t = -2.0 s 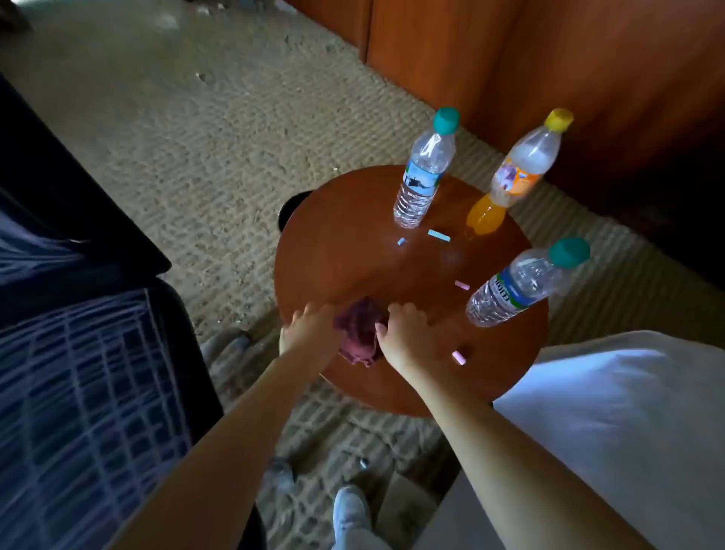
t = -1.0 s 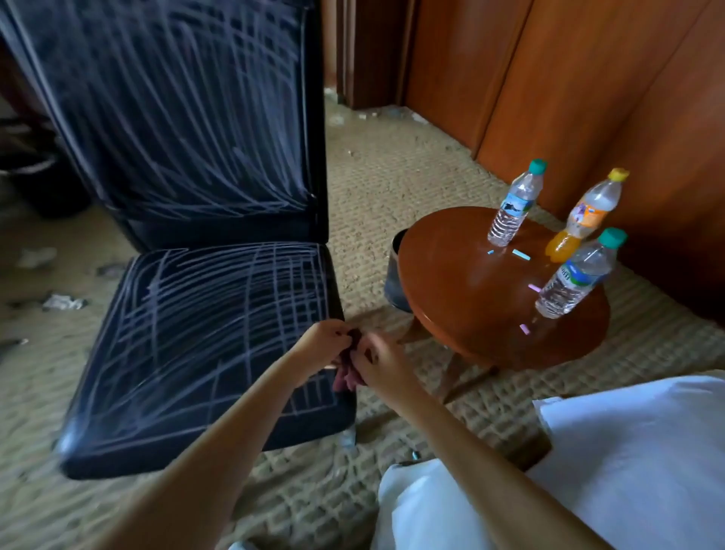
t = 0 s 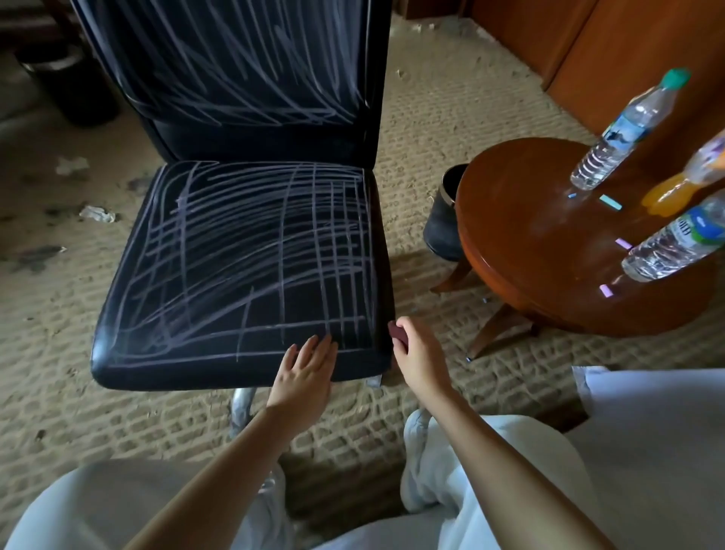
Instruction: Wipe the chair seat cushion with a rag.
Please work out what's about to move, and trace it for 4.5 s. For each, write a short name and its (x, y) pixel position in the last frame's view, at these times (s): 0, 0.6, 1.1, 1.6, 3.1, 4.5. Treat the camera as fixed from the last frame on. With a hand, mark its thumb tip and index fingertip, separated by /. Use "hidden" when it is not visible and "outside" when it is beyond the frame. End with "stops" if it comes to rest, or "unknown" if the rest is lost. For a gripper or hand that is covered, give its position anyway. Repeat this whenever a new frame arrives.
dark red rag: (398, 333) (364, 362) (352, 371) (358, 350) (376, 287) (322, 332)
left hand: (330, 372)/(331, 332) (325, 377)/(333, 337) (320, 391)/(329, 350) (319, 406)/(327, 358) (321, 348)/(326, 312) (318, 375)/(325, 356)
right hand: (397, 339)/(395, 327) (377, 361)/(376, 366) (361, 374)/(357, 377) (359, 363)/(358, 358) (382, 298)/(375, 290) (330, 335)/(320, 327)

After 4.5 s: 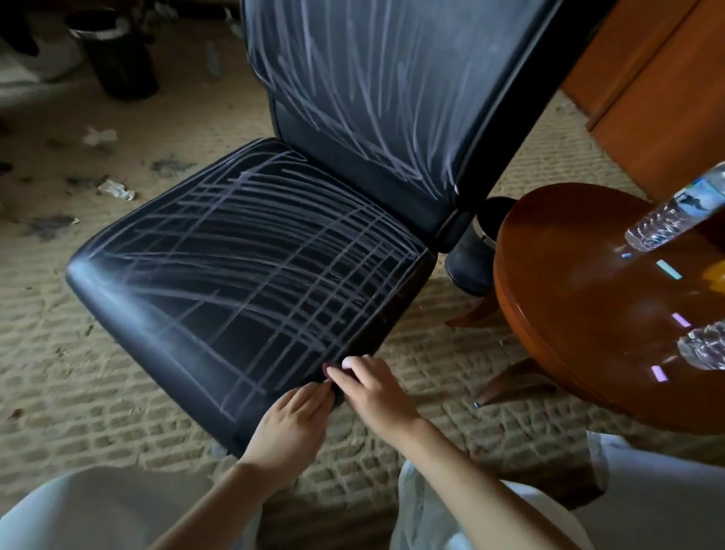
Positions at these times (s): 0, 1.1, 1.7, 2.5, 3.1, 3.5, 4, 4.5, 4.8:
dark red rag: (333, 369) (340, 355) (397, 299) (410, 301) (348, 354) (260, 423) (237, 429) (285, 384) (307, 370)
left hand: (321, 421)/(331, 397) (274, 429)/(299, 402) (287, 416)/(304, 402) (286, 420)/(304, 402) (260, 429)/(281, 399) (213, 438)/(182, 435) (236, 435)/(193, 408) stops
right hand: (341, 374)/(331, 363) (365, 358)/(336, 344) (419, 320)/(398, 295) (415, 293)/(410, 276) (348, 359)/(332, 327) (256, 433)/(249, 401) (244, 433)/(230, 425) (299, 387)/(283, 377) (319, 370)/(305, 360)

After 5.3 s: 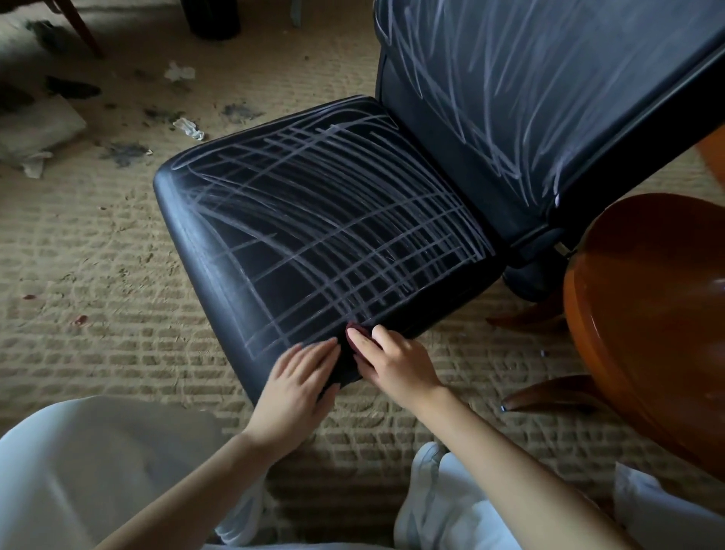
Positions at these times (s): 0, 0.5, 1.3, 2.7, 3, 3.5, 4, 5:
dark red rag: (356, 335) (377, 324) (417, 295) (456, 268) (469, 262) (489, 251) (503, 243) (485, 232)
left hand: (338, 380)/(339, 347) (340, 370)/(349, 362) (349, 360)/(352, 362) (407, 333)/(415, 326) stops
right hand: (358, 349)/(351, 329) (394, 329)/(375, 316) (432, 305)/(421, 287) (469, 290)/(451, 263) (481, 285)/(464, 258) (497, 259)/(481, 234) (518, 269)/(519, 243) (490, 243)/(484, 227)

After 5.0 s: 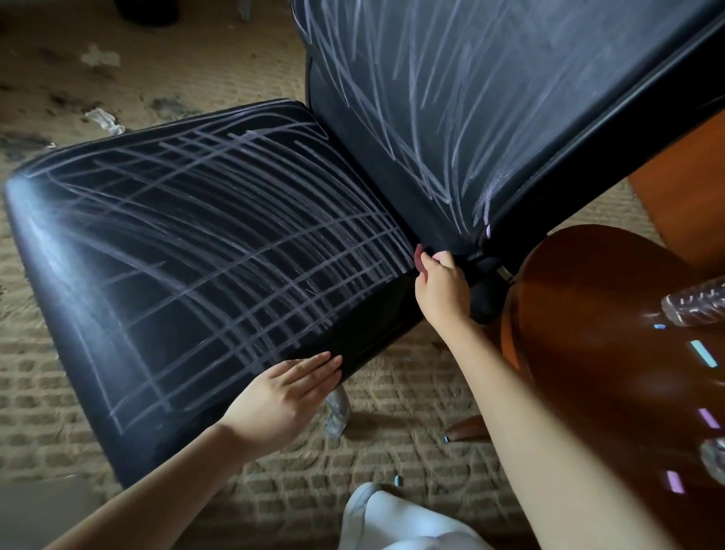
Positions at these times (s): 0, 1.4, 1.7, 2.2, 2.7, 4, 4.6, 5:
dark red rag: (420, 261) (359, 301) (361, 303) (334, 320) (280, 352) (99, 455) (108, 485) (98, 446)
black swivel chair with chalk marks: (255, 242) (246, 239) (245, 239) (241, 244) (239, 250) (220, 245) stops
left hand: (319, 390)/(333, 373) (313, 398)/(343, 356) (203, 402)/(146, 345) (171, 457)/(91, 377) (158, 455)/(84, 372) (112, 481)/(73, 376) (105, 467)/(62, 382) (107, 464)/(68, 385)
right hand: (425, 274)/(421, 255) (364, 320)/(362, 292) (365, 320)/(362, 297) (337, 343)/(336, 315) (282, 378)/(284, 341) (101, 496)/(105, 455) (104, 478)/(115, 453) (111, 465)/(95, 437)

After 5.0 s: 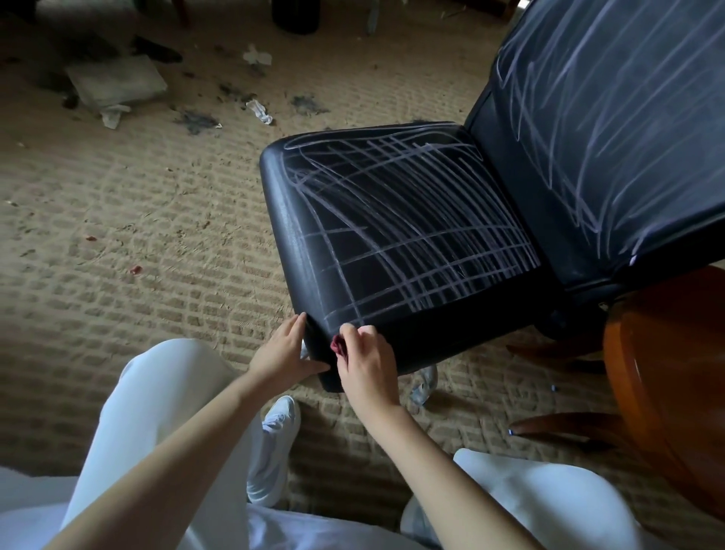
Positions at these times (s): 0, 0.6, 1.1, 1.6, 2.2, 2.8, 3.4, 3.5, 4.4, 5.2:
dark red rag: (339, 345) (340, 331) (338, 335) (385, 314) (406, 307) (389, 300) (420, 303) (426, 302) (468, 286) (510, 269)
black swivel chair with chalk marks: (425, 225) (431, 225) (428, 224) (427, 226) (429, 226) (441, 224) (435, 221) (434, 221) (440, 223) (440, 226)
left hand: (329, 361)/(301, 305) (325, 353)/(310, 299) (346, 357)/(306, 302) (338, 358)/(308, 301) (334, 357)/(308, 298) (354, 318)/(360, 271) (396, 349)/(393, 325) (399, 349)/(394, 325) (401, 339)/(397, 319) (402, 336)/(400, 318)
right hand: (340, 360)/(344, 337) (342, 340)/(336, 335) (344, 352)/(335, 325) (390, 333)/(386, 305) (415, 322)/(410, 299) (398, 318)/(395, 297) (430, 322)/(426, 300) (437, 320)/(433, 298) (483, 308)/(474, 284) (526, 286)/(515, 263)

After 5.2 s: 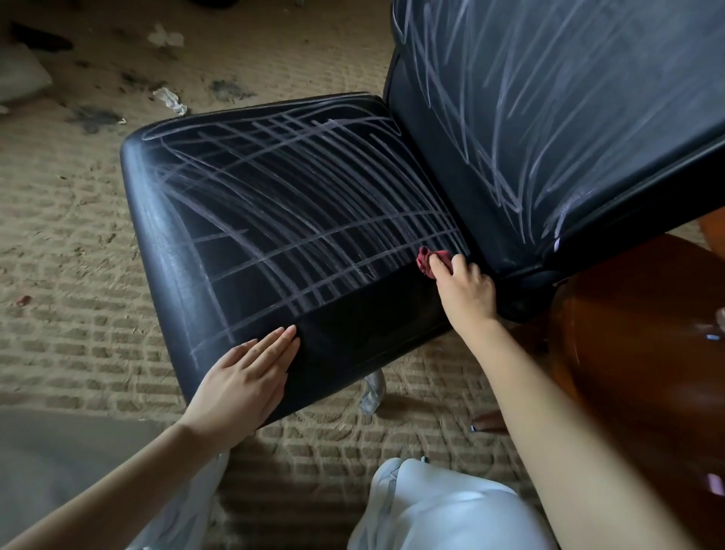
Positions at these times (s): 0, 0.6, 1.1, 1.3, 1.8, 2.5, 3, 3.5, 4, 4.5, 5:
dark red rag: (433, 262) (464, 243) (472, 236) (458, 237) (450, 241) (414, 261) (377, 276) (352, 291) (306, 312) (218, 337) (187, 345)
black swivel chair with chalk marks: (328, 221) (327, 218) (327, 218) (330, 215) (325, 218) (322, 216) (321, 217) (317, 217) stops
left hand: (286, 367)/(293, 340) (288, 378)/(293, 340) (289, 374)/(293, 342) (289, 373)/(292, 343) (289, 373)/(291, 341) (289, 370)/(291, 343) (283, 370)/(292, 343) (224, 371)/(178, 335) (216, 386)/(165, 319) (212, 393)/(166, 321) (190, 398)/(164, 323)
right hand: (451, 280)/(438, 254) (481, 257)/(475, 239) (473, 246)/(487, 233) (467, 239)/(471, 238) (458, 255)/(446, 243) (421, 275)/(409, 257) (383, 290)/(372, 267) (357, 329)/(343, 299) (309, 353)/(293, 320) (214, 373)/(209, 357) (180, 386)/(182, 380)

